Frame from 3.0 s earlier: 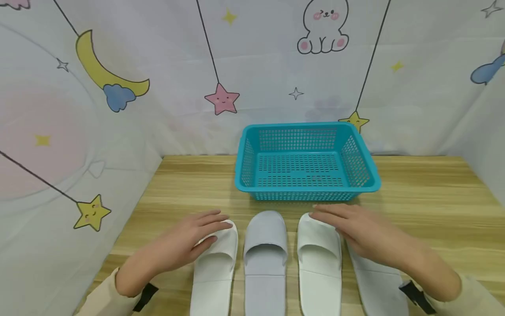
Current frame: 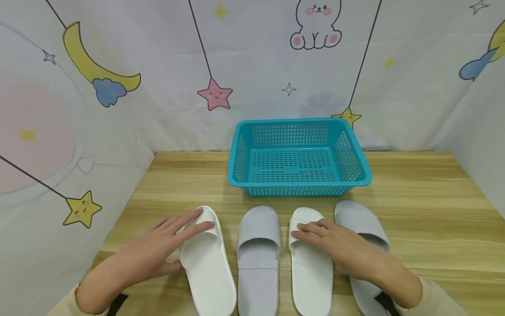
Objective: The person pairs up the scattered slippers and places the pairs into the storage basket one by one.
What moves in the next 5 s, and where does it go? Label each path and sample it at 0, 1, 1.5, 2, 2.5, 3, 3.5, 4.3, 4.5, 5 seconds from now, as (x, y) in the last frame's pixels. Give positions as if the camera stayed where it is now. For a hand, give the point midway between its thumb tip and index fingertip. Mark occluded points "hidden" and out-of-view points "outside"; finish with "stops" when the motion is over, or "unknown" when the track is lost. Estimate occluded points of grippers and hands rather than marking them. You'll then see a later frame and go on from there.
white slipper: (208, 262) (236, 247) (240, 237) (240, 233) (237, 230) (235, 226) (238, 227) (241, 233) stops
white slipper: (312, 262) (312, 262) (312, 262) (312, 262) (311, 259) (307, 254) (305, 249) (304, 232) (301, 230) (296, 231)
left hand: (195, 243) (215, 239) (220, 234) (222, 230) (218, 229) (215, 225) (218, 226) (228, 230) (231, 231) (239, 230)
right hand: (310, 240) (310, 240) (309, 238) (312, 239) (313, 232) (311, 235) (313, 235) (314, 223) (312, 222) (306, 222)

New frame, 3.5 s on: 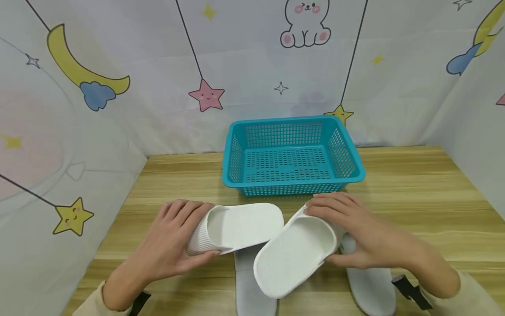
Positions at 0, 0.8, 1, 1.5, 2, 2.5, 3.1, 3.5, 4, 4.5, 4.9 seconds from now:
white slipper: (233, 228) (236, 234) (237, 236) (235, 234) (236, 239) (240, 243) (246, 249) (251, 251) (255, 243) (259, 228) (270, 220)
white slipper: (301, 248) (299, 230) (296, 229) (291, 231) (287, 233) (283, 235) (284, 240) (284, 243) (287, 236) (294, 224) (301, 216)
left hand: (213, 228) (223, 232) (226, 232) (234, 231) (242, 231) (248, 235) (252, 240) (258, 243) (258, 236) (252, 228) (245, 222)
right hand: (309, 234) (309, 221) (307, 220) (302, 221) (296, 224) (287, 228) (277, 233) (272, 236) (276, 231) (285, 220) (295, 216)

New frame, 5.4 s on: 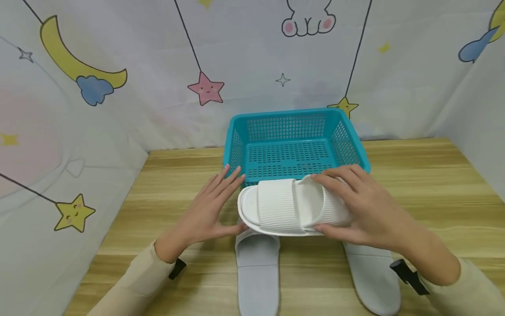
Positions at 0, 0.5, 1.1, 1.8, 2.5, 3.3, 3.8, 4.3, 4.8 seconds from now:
white slipper: (280, 207) (282, 204) (279, 183) (269, 162) (268, 143) (268, 140) (270, 144) (277, 148) (278, 147)
white slipper: (312, 205) (312, 200) (310, 177) (298, 157) (292, 140) (289, 136) (290, 139) (295, 143) (295, 142)
right hand: (309, 202) (312, 200) (309, 180) (298, 158) (288, 139) (284, 134) (285, 139) (290, 141) (292, 142)

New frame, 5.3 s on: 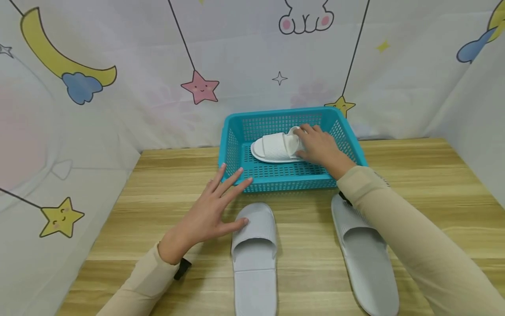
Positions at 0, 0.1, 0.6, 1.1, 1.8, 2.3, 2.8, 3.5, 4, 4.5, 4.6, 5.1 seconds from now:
gray slipper: (255, 262) (255, 262) (255, 262) (255, 262) (255, 262) (255, 262) (255, 262) (255, 262) (256, 267) (264, 264) (265, 262) (265, 252)
left hand: (245, 200) (245, 200) (246, 201) (244, 200) (233, 218) (239, 239) (244, 241) (247, 238) (246, 239) (243, 246) stops
right hand: (289, 143) (289, 142) (289, 139) (290, 147) (331, 177) (356, 204) (358, 228) (357, 228) stops

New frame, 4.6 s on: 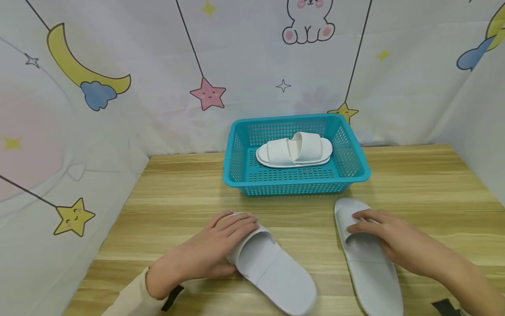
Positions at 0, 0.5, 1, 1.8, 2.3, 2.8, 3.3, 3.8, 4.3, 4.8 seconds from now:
gray slipper: (267, 263) (267, 253) (265, 248) (264, 247) (264, 247) (263, 245) (260, 244) stops
gray slipper: (369, 258) (369, 258) (369, 258) (369, 258) (369, 258) (369, 258) (361, 259) (352, 261) (339, 255) (336, 241)
left hand: (244, 246) (243, 244) (241, 242) (241, 240) (241, 241) (241, 240) (237, 240) stops
right hand: (357, 232) (355, 232) (355, 232) (362, 236) (363, 236) (361, 234) (361, 234) (356, 244) (351, 243) (348, 235)

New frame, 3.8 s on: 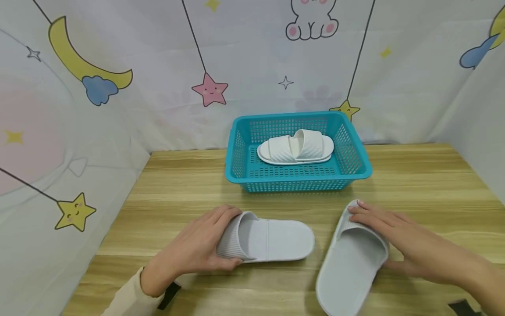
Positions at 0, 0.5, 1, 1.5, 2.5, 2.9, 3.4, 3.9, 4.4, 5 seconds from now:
gray slipper: (261, 240) (261, 237) (263, 237) (263, 236) (260, 234) (261, 235) (265, 239) (270, 238) (271, 235) (274, 207)
gray slipper: (354, 257) (341, 251) (338, 237) (329, 232) (308, 231) (304, 232) (300, 235) (299, 234) (303, 231) (307, 203)
left hand: (239, 235) (238, 233) (240, 232) (248, 233) (259, 232) (262, 232) (267, 237) (271, 235) (273, 232) (269, 212)
right hand: (358, 240) (353, 239) (350, 231) (342, 227) (317, 226) (312, 226) (301, 231) (296, 230) (300, 227) (302, 202)

